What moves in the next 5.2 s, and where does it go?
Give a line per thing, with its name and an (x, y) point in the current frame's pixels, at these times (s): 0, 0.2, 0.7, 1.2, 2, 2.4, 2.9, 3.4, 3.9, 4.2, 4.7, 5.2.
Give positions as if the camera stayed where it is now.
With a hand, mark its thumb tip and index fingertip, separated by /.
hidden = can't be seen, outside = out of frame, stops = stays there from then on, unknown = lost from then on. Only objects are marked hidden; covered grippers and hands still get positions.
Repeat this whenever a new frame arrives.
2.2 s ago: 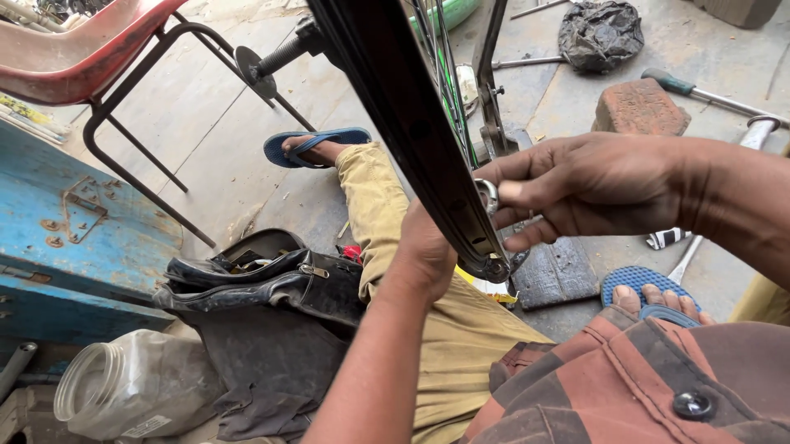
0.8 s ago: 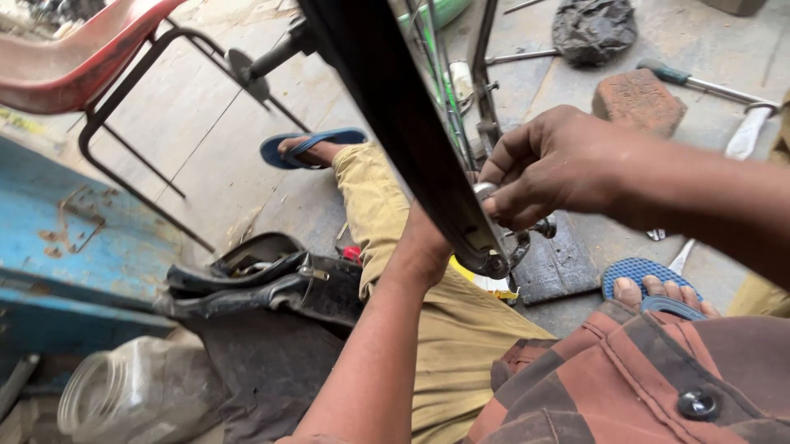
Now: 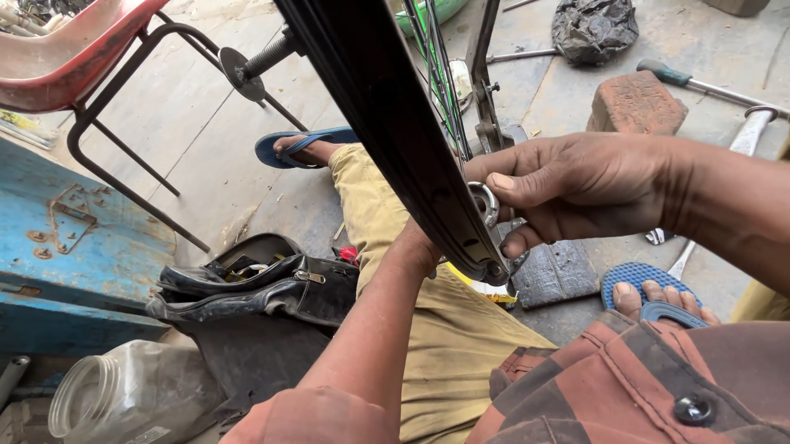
black bicycle wheel: (397, 123) (387, 124) (395, 126) (391, 125) (427, 133) (416, 135) (429, 132) (429, 130) (426, 123) (403, 123) (419, 135) (346, 134)
round metal spoke wrench: (483, 203) (479, 207) (474, 191) (499, 186) hidden hidden (494, 165) hidden hidden hidden hidden (453, 208)
left hand: (486, 183)/(498, 187) (484, 185)/(497, 200) (497, 191)/(499, 193) (460, 181)/(458, 183) (451, 162)/(463, 164) (455, 152)/(468, 181) (463, 171)/(458, 165) (462, 172)/(460, 172) (488, 223)/(499, 189) (486, 215)/(490, 199) (492, 209)/(480, 206) (433, 197)/(430, 182)
right hand: (494, 186)/(442, 198) (483, 186)/(457, 207) (473, 201)/(476, 206) (505, 182)/(493, 170) (475, 203)/(471, 212) (471, 207)/(484, 213) (499, 171)/(497, 165) (471, 197)/(479, 196) (505, 203)/(503, 195) (519, 189)/(519, 182) (480, 208)/(500, 221) (499, 275)/(485, 236)

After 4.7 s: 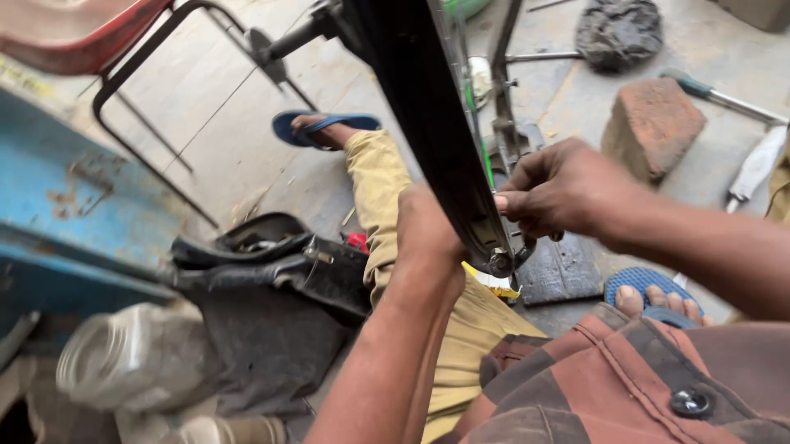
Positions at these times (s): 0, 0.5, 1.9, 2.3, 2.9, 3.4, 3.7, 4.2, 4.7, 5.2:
black bicycle wheel: (430, 123) (358, 120) (358, 114) (412, 113) (406, 107) (407, 108) (406, 110) (394, 108) (402, 106) (394, 107)
round metal spoke wrench: hidden (461, 195) (474, 207) (489, 194) (489, 195) (489, 196) (489, 196) (490, 197) (487, 193) hidden
left hand: (500, 198)/(488, 195) (442, 184)/(439, 169) (467, 202)/(487, 186) (502, 191)/(472, 201) (448, 175)/(439, 174) (477, 209)/(478, 191) (481, 198)/(484, 179) (464, 207)/(491, 170) (510, 191)/(473, 198) (439, 174)/(446, 161)
right hand: (488, 198)/(507, 212) (504, 263)/(492, 226) (507, 265)/(492, 223) (519, 270)/(501, 224) (504, 277)/(508, 222) (501, 277)/(499, 222) (501, 275)/(496, 221) (507, 277)/(496, 223) (507, 275)/(493, 231) (507, 278)/(501, 222)

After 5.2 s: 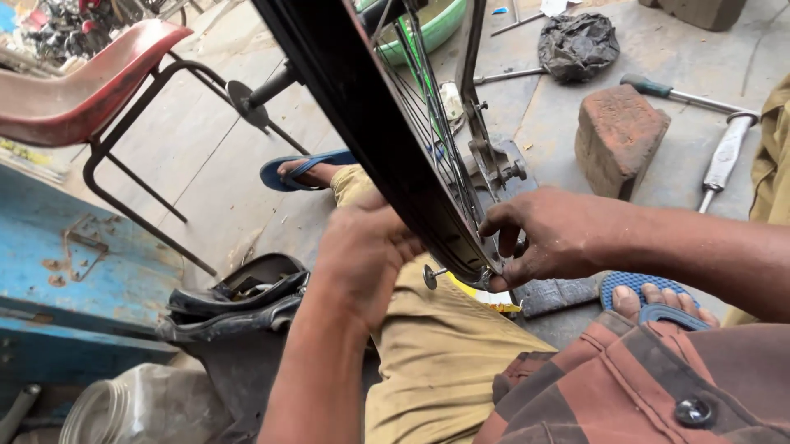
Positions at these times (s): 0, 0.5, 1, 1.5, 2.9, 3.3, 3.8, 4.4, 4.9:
black bicycle wheel: (377, 136) (375, 135) (424, 134) (413, 135) (420, 154) (423, 137) (430, 132) (408, 157) (410, 137)
round metal spoke wrench: hidden hidden hidden hidden (550, 153) (590, 243) (609, 241) (584, 198) (585, 197)
left hand: (420, 198)/(426, 185) (468, 213)/(471, 206) (503, 194)/(479, 208) (475, 211)/(469, 225) (456, 258)/(450, 253) (478, 311)/(455, 296) (414, 272)/(405, 283) (136, 14)/(248, 55) (480, 309)/(467, 294)
right hand: (494, 293)/(486, 239) (495, 289)/(492, 240) (501, 283)/(494, 247) (473, 213)/(482, 221) (551, 147)/(550, 141) (542, 215)/(541, 214) (552, 185)/(558, 221) (568, 170)/(570, 179) (563, 165)/(569, 178)

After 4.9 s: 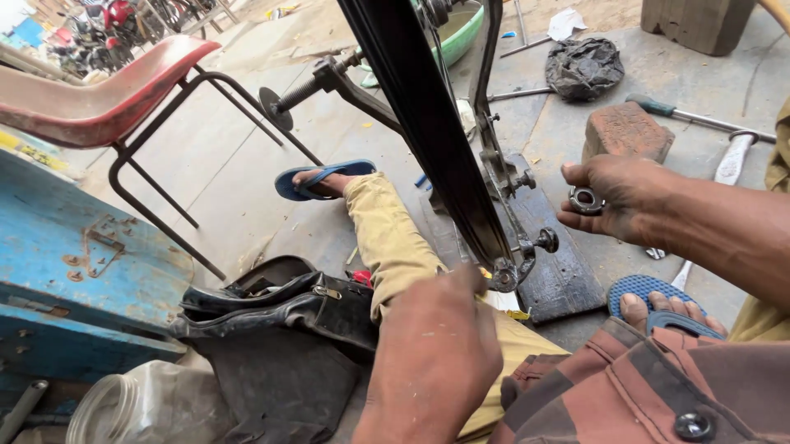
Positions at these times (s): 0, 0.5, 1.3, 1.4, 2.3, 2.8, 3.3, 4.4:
black bicycle wheel: (426, 130) (418, 124) (420, 131) (424, 134) (498, 145) (540, 153) (532, 150) (575, 189)
round metal spoke wrench: (585, 200) (579, 271) (573, 277) (573, 278) hidden hidden hidden hidden
left hand: (488, 291)/(476, 278) (491, 290)/(458, 273) (488, 293)/(480, 281) (480, 294)/(478, 295) (483, 261)/(493, 264) (485, 258)/(497, 261) (486, 260)/(499, 265) (495, 262)/(511, 267)
right hand: (564, 169)/(570, 181) (524, 212)/(540, 242) (520, 214)/(534, 257) (520, 211)/(533, 257) (510, 98)/(509, 98) (632, 324)/(638, 295) (533, 169)/(537, 182) (547, 157)/(550, 157)

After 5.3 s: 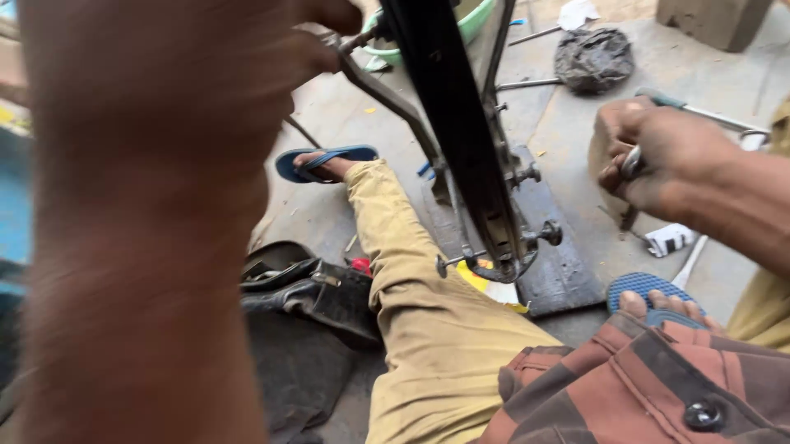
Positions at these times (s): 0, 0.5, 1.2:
black bicycle wheel: (457, 123) (448, 120) (429, 108)
round metal spoke wrench: (632, 162) (600, 146) (590, 146)
left hand: (301, 15)/(314, 54) (480, 281)/(473, 260) (337, 89)/(369, 108)
right hand: (619, 115)/(619, 126) (591, 124)/(594, 130) (584, 129)/(596, 133)

